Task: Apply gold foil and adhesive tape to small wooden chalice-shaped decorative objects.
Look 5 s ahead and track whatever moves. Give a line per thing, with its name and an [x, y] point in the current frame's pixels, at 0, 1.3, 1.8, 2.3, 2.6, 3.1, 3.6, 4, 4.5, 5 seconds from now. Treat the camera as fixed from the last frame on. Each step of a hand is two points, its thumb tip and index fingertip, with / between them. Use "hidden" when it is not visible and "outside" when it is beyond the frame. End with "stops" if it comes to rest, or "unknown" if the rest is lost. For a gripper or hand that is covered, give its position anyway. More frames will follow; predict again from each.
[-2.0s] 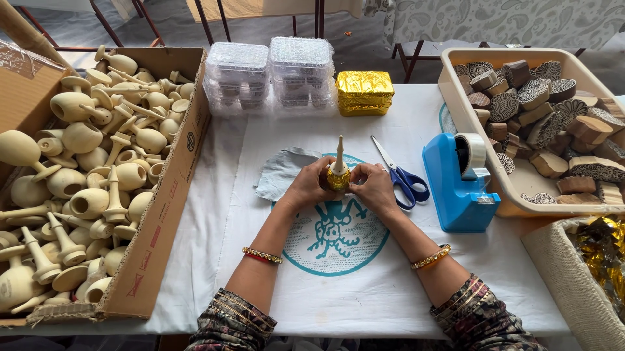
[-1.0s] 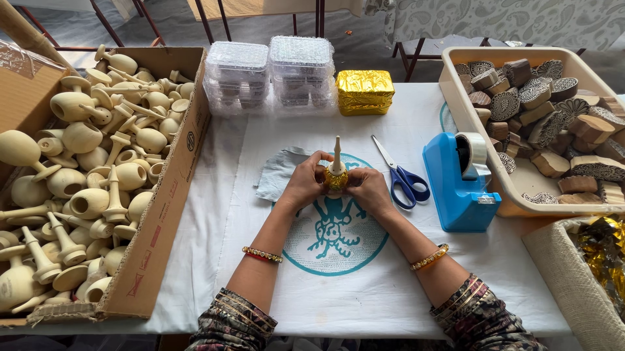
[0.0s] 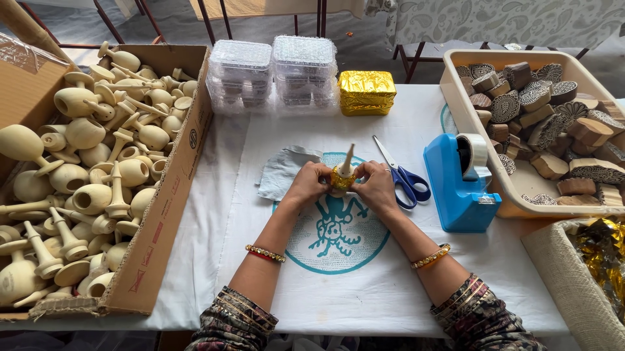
gold-wrapped wooden chalice with spire: [343, 175] [347, 164] [348, 164] [350, 167] [350, 167] [348, 167] [350, 166] [345, 158] [348, 161] [357, 167]
strip of clear tape: hidden hidden hidden [487, 187] [479, 202] [476, 210] [374, 203] [363, 176] [373, 170] [366, 175]
left hand: [332, 188]/[341, 178] [352, 186]/[354, 181] [350, 186]/[351, 181] [352, 187]/[352, 181] [351, 187]/[350, 181] [349, 188]/[351, 181] [351, 187]/[357, 183] [349, 181]/[359, 177] [350, 184]/[360, 181] [355, 189]/[366, 184]
right hand: [347, 184]/[354, 181] [478, 183]/[482, 183] [480, 188]/[482, 192] [487, 199]/[487, 192] [488, 212]/[510, 195] [476, 213]/[495, 209] [375, 208]/[369, 200] [367, 183]/[364, 174] [371, 187]/[375, 187] [360, 193]/[363, 191]

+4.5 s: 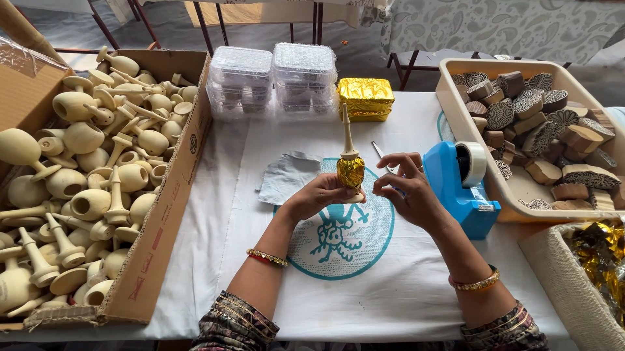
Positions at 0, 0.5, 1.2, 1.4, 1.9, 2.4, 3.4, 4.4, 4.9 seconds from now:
gold-wrapped wooden chalice with spire: [350, 169] [359, 175] [353, 182] [353, 180] [352, 175] [354, 169] [350, 174] [351, 186] [358, 182]
strip of clear tape: [375, 177] [367, 182] [364, 192] hidden hidden hidden hidden hidden hidden
left hand: [352, 191]/[361, 188] [357, 196]/[367, 191] [353, 208]/[358, 199] [354, 206]/[358, 198] [352, 202]/[358, 194] [353, 192]/[358, 187] [350, 190]/[357, 178] [325, 185]/[342, 168] [335, 191]/[350, 170]
right hand: [373, 195]/[377, 194] [361, 200]/[364, 198] [360, 204]/[368, 187] [357, 206]/[358, 204] [362, 198]/[354, 201] [376, 188]/[371, 187] [368, 186]/[372, 171] [350, 198]/[360, 163] [344, 197]/[353, 175]

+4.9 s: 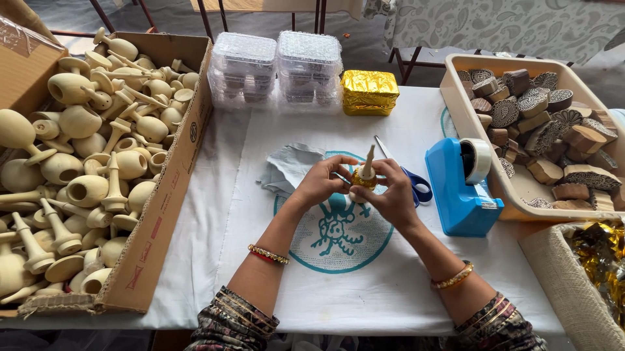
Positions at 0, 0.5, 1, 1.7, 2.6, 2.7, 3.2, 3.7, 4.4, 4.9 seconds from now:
gold-wrapped wooden chalice with spire: [364, 176] [421, 97] [418, 104] [418, 103] [414, 106] stops
blue-handled scissors: [406, 177] [406, 177] [406, 177] [406, 177] [406, 177] [406, 177] [406, 177] [406, 177] [406, 177] [400, 192]
left hand: [342, 184]/[357, 163] [338, 179]/[347, 161] [339, 180]/[348, 161] [339, 183]/[348, 163] [338, 183]/[348, 165] [337, 184]/[347, 165] [335, 183]/[346, 164] [346, 174]/[345, 176] [346, 183]/[348, 180] [342, 193]/[340, 170]
right hand: [351, 190]/[361, 168] [415, 102]/[429, 78] [405, 114]/[427, 92] [405, 114]/[421, 98] [415, 92]/[421, 89] [415, 92]/[420, 92] [414, 91]/[418, 91] [450, 77]/[465, 52] [369, 192]/[366, 178] [397, 187]/[394, 174]

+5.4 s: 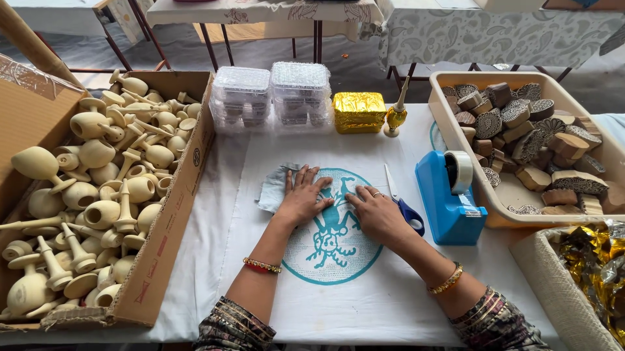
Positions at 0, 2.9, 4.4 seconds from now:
left hand: [333, 202]/[330, 180] [326, 200]/[326, 182] [619, 262]/[617, 249]

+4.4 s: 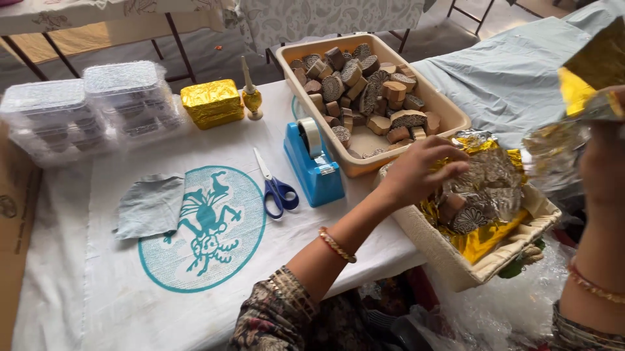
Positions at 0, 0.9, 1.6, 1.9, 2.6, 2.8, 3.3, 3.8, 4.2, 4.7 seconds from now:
gold foil sheet: hidden [234, 201] [232, 194] [208, 191] [211, 194] [209, 194] [205, 196] [252, 193] [284, 186] [283, 193]
small gold foil scrap: hidden hidden hidden hidden [296, 129] [304, 110] [324, 56] stops
blue-handled scissors: [273, 186] [273, 186] [273, 186] [273, 186] [273, 186] [273, 186] [284, 192] [285, 171] [282, 183] [297, 196]
left hand: [459, 166]/[461, 157] [200, 191]/[195, 163] [182, 194]/[191, 176] [232, 198]/[230, 173] [251, 219]/[243, 188] [246, 216]/[238, 184] [223, 210]/[221, 171] [260, 227]/[263, 196] [313, 225]/[317, 205] [301, 227]/[303, 228]

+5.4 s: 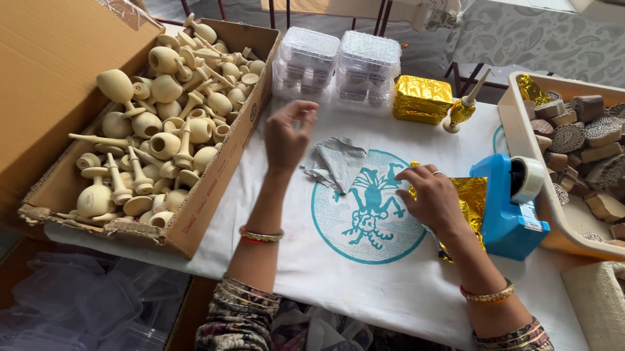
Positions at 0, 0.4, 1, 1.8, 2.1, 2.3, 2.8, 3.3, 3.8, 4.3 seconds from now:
grey wiping cloth: [335, 164] [335, 164] [335, 164] [342, 154] [397, 155] [398, 164] [394, 162] [394, 162] [405, 161] [388, 171]
bare wooden chalice: hidden hidden [226, 66] [397, 165] [392, 175] [384, 177] [383, 175] [378, 168] [382, 171] [385, 173]
left hand: [312, 111]/[314, 106] [202, 122]/[209, 109] [243, 89]/[223, 54] [339, 148]/[330, 146] [404, 165]/[396, 160] [394, 154]/[389, 160] [382, 149]/[383, 162] [365, 140]/[377, 154] [403, 161]/[397, 164] [375, 144]/[394, 155]
right hand: [400, 190]/[402, 177] [394, 185]/[388, 182] [385, 191]/[379, 184] [389, 178]/[401, 149] [388, 178]/[390, 170] [381, 190]/[381, 185] [397, 175]/[392, 168] [384, 183]/[390, 173] [385, 188]/[391, 180] [381, 189]/[389, 178]

